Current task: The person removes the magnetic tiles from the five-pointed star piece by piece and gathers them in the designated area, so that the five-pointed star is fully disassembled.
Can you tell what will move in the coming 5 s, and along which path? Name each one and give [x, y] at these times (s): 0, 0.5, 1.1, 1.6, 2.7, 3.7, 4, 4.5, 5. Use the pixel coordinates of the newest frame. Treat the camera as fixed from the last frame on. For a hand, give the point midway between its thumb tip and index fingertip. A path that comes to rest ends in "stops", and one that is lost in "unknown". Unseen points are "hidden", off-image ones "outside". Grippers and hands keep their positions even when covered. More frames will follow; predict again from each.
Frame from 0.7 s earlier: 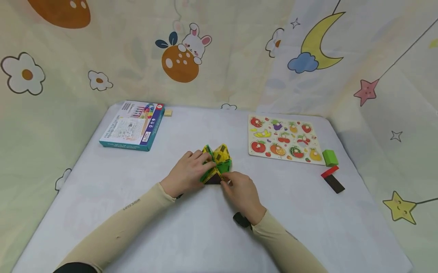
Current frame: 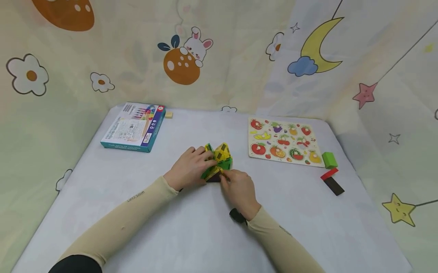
yellow triangular magnetic tile: [219, 173] [222, 183] [211, 208] [206, 212] stops
yellow triangular magnetic tile: [211, 173] [211, 170] [212, 165] [212, 162] [212, 164] [214, 169] [216, 178] [220, 196] [217, 200]
purple triangular magnetic tile: [214, 178] [215, 176] [217, 171] [217, 167] hidden hidden [215, 164] stops
left hand: [212, 174] [213, 172] [213, 167] [214, 164] [212, 162] stops
right hand: [222, 176] [225, 187] [212, 208] [211, 212] [214, 167] [218, 168] [221, 173] [223, 189] [219, 193]

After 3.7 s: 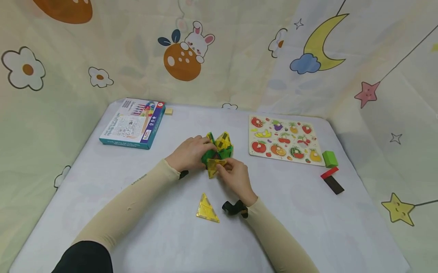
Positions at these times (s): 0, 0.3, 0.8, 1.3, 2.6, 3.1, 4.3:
yellow triangular magnetic tile: [214, 167] [216, 176] [220, 194] [217, 199] stops
purple triangular magnetic tile: hidden [215, 162] [215, 162] [215, 162] [213, 163] [213, 164] [226, 173]
right hand: [218, 166] [221, 171] [223, 188] [219, 191] [216, 160] [218, 161] [230, 171]

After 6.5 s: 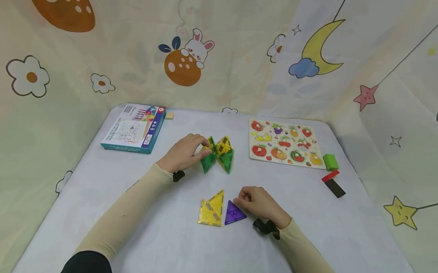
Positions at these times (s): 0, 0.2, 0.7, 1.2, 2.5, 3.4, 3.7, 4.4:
left hand: [211, 150] [205, 142] [207, 141] [211, 145] [207, 155] [209, 161] [215, 163] [214, 165]
right hand: [239, 205] [240, 202] [224, 180] [211, 176] [219, 171] [223, 170] stops

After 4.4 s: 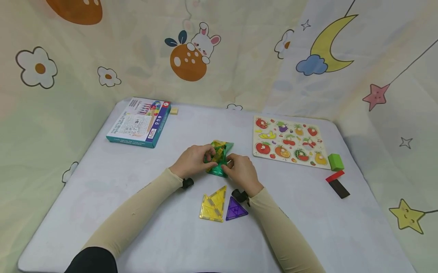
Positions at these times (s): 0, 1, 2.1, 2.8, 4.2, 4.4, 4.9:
green triangular magnetic tile: [224, 162] [227, 160] hidden [258, 173] stops
green triangular magnetic tile: [218, 171] [218, 171] [218, 171] [218, 171] [222, 178] [225, 177] [227, 180]
yellow triangular magnetic tile: hidden hidden [211, 157] [214, 155] [230, 166] [234, 165] [260, 183]
left hand: [216, 161] [215, 164] [214, 162] [214, 162] [216, 167] [225, 176] [226, 179]
right hand: [225, 165] [231, 167] [245, 170] [218, 159] [231, 168] [235, 167] [266, 185]

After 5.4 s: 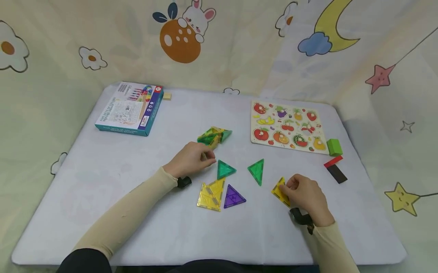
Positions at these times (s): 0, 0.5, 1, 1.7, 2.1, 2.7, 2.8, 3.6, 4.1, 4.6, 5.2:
yellow triangular magnetic tile: [214, 142] [213, 146] [211, 148] [220, 149] [237, 149] hidden hidden hidden hidden hidden [235, 147]
green triangular magnetic tile: hidden [204, 150] [204, 153] [210, 158] [210, 158] [210, 158] [210, 158] [210, 158] [211, 161] [205, 164] [187, 173]
green triangular magnetic tile: hidden hidden hidden hidden [207, 146] [207, 146] [208, 146] [210, 149] [214, 151] [212, 154] [204, 164]
green triangular magnetic tile: [226, 134] [226, 135] [220, 134] [206, 133] stops
left hand: [216, 162] [205, 138] [205, 144] [206, 155] [206, 155] [205, 151] [205, 151] [204, 152] [199, 149] [200, 149] [189, 164]
right hand: [287, 190] [259, 169] [222, 153] [223, 149] [240, 149] [223, 144] [217, 143] [210, 146] [219, 150] [217, 153] [212, 162]

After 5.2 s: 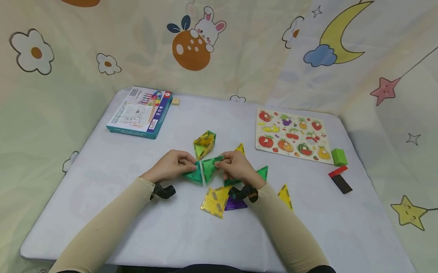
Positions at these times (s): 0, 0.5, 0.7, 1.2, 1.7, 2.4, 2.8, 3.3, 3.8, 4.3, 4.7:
green triangular magnetic tile: [194, 174] [168, 174] [169, 180] stops
yellow triangular magnetic tile: [207, 142] [207, 142] [207, 142] [207, 148] [210, 143] [221, 142] [220, 137] [221, 133] stops
yellow triangular magnetic tile: hidden hidden hidden hidden hidden [205, 140] [205, 141] [204, 145] [204, 146] [208, 147] [208, 153]
light green triangular magnetic tile: [199, 151] [199, 151] [199, 151] [200, 153] [206, 154] [207, 155] [207, 155] [207, 155] [207, 155] [207, 155] [205, 158]
left hand: [196, 167] [174, 163] [187, 151] [205, 142] stops
right hand: [218, 166] [214, 167] [214, 166] [225, 169] [219, 156] [225, 149] [228, 145] [213, 141] [206, 142] [209, 146] [215, 147]

